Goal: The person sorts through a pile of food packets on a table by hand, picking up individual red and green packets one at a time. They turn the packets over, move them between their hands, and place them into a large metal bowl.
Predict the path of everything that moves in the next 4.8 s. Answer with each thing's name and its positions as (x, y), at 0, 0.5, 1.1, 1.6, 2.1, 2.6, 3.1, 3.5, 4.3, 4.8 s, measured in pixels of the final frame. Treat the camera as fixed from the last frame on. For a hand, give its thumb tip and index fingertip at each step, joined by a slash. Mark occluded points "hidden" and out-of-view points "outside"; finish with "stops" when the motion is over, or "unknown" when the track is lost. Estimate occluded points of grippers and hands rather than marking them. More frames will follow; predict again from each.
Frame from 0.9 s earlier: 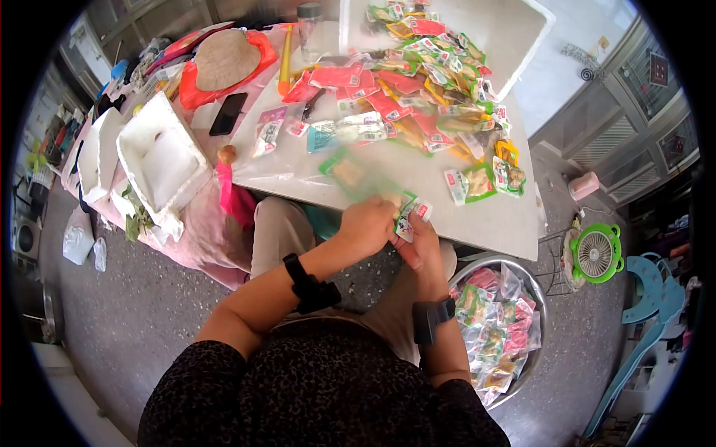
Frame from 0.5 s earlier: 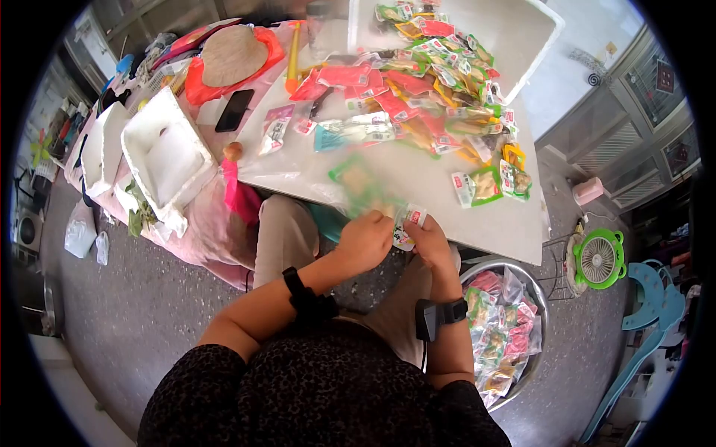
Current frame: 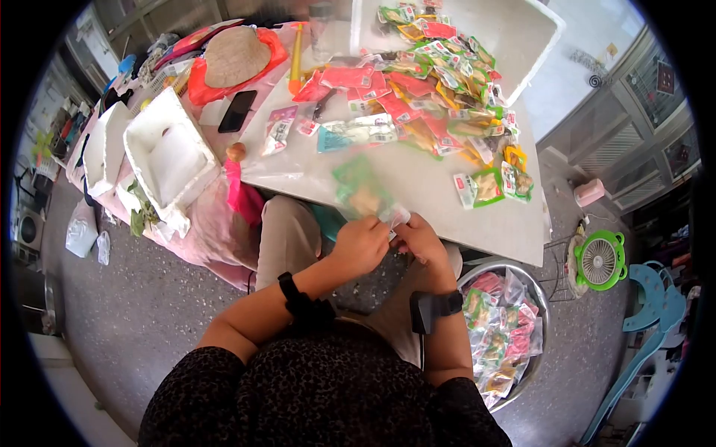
clear plastic bag of green packets: (365, 192) (354, 185) stops
green food packet with white top: (378, 206) (358, 191) (356, 178) (353, 178) stops
green food packet with white top: hidden hidden hidden hidden hidden hidden (458, 81) (453, 127) (401, 224) (442, 240)
green-edged food packet: hidden hidden (477, 121) (478, 124) (458, 131) (447, 135) (447, 135) hidden hidden hidden
left hand: (384, 238)/(383, 235) (380, 231)/(378, 229) (382, 230)/(382, 198) (389, 216)/(387, 186) (390, 215)/(388, 187) (390, 215)/(387, 186) (390, 213)/(386, 186) (389, 215)/(386, 187) (391, 219)/(402, 214) (391, 229)/(385, 214)
right hand: (391, 223)/(384, 218) (371, 200)/(364, 195) (425, 194)/(422, 192) (482, 122)/(493, 119) (438, 157)/(444, 150) (472, 103)/(475, 101) (464, 98)/(465, 97) (465, 139)/(462, 134) (431, 253)/(433, 239) (455, 257)/(457, 245)

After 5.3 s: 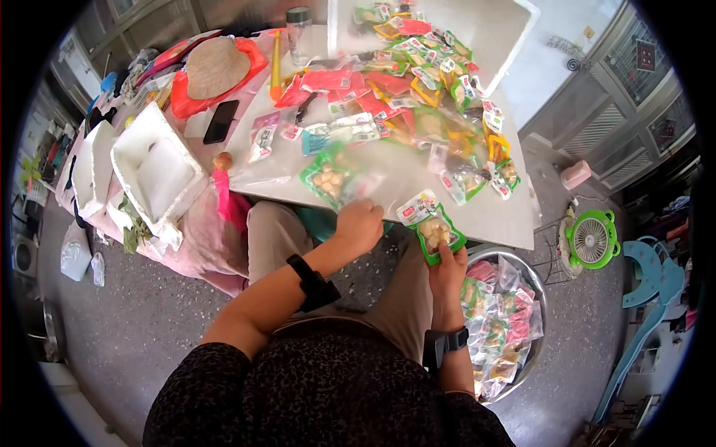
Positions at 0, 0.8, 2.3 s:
clear plastic bag of green packets: (340, 179) (351, 186) (356, 209)
green food packet with white top: (432, 226) (389, 207) (369, 213)
left hand: (380, 221)/(375, 217) (383, 225)/(379, 224) (351, 217)/(370, 200)
right hand: (443, 240)/(444, 230) (404, 214)/(396, 208) (437, 241)/(457, 216)

